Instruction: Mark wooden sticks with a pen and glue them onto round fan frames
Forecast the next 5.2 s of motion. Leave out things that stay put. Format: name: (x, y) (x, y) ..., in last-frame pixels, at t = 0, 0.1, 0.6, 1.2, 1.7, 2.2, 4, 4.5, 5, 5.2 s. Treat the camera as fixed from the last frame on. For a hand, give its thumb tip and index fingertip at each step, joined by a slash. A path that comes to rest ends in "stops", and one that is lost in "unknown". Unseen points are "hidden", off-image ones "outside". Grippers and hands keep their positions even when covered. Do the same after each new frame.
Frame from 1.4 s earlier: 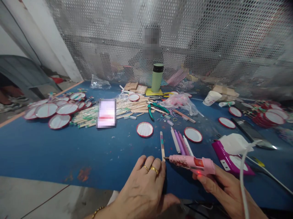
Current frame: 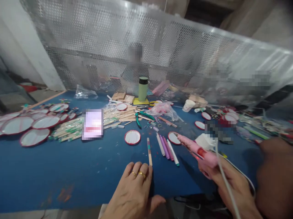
pink hot glue gun: (191, 150) (194, 147) (176, 137) (180, 140) stops
round red-rimmed fan frame: (133, 137) (133, 137) (133, 137) (133, 137) (133, 137) (133, 138) (153, 170) (152, 172) (152, 168) (152, 169)
left hand: (165, 199)/(154, 169) (164, 197)/(154, 168) (163, 195)/(154, 169) (147, 195)/(148, 176) (126, 127)/(126, 131) (131, 149)/(132, 133) (153, 188)/(149, 162) (153, 188)/(147, 165) (153, 184)/(148, 163) (152, 187)/(148, 164)

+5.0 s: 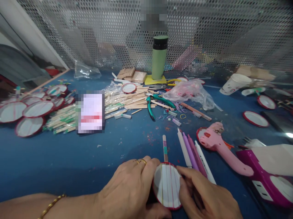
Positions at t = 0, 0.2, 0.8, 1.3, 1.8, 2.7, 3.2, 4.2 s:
left hand: (168, 214)/(162, 175) (167, 214)/(161, 174) (164, 209)/(160, 174) (162, 207)/(160, 172) (162, 208)/(159, 172) (162, 205)/(158, 175) (166, 204)/(158, 173) (166, 198)/(156, 172)

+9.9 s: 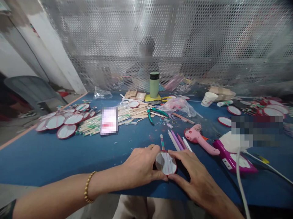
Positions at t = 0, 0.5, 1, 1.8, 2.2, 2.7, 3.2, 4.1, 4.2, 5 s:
green-handled cutting pliers: (153, 113) (153, 113) (153, 113) (153, 113) (153, 113) (153, 113) (153, 113) (153, 113) (153, 113) (153, 105)
left hand: (168, 180)/(158, 157) (169, 182)/(158, 158) (168, 181)/(158, 158) (168, 182)/(158, 158) (168, 181)/(159, 158) (169, 182)/(159, 158) (168, 181)/(159, 157) (162, 156)/(157, 143) (152, 142)/(151, 139) (148, 140)/(148, 142)
right hand: (171, 170)/(169, 154) (170, 171)/(169, 155) (170, 171)/(169, 155) (170, 171)/(168, 155) (171, 170)/(168, 155) (171, 170)/(168, 155) (170, 171)/(168, 155) (173, 160)/(172, 150) (172, 145)/(169, 142) (149, 106)/(153, 104)

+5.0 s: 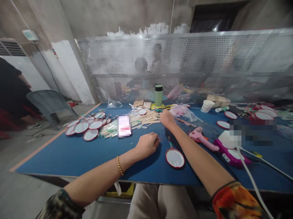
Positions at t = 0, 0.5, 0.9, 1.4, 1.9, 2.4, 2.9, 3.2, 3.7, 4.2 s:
green-handled cutting pliers: (160, 112) (173, 101) (179, 103) (175, 107) (170, 114) (179, 116) (173, 119) (164, 123) (161, 126) (162, 127)
thin plain wooden stick: hidden hidden hidden (160, 119) (159, 120) (161, 120) (151, 115) (151, 116) (153, 117) (154, 119)
left hand: (159, 140)/(158, 143) (147, 124)/(148, 126) (150, 124)/(152, 124) (161, 121)/(159, 120) (160, 120)/(159, 124) (161, 121)/(160, 125) (152, 116)/(152, 118) (152, 116)/(153, 119) (153, 119)/(153, 126) (153, 120)/(152, 127)
right hand: (157, 113)/(160, 111) (179, 106)/(177, 112) (192, 106)/(183, 109) (187, 109)/(182, 112) (171, 117)/(167, 118) (173, 123)/(172, 117) (171, 129)/(165, 120) (166, 135)/(158, 123) (164, 137)/(156, 126) (164, 135)/(157, 128)

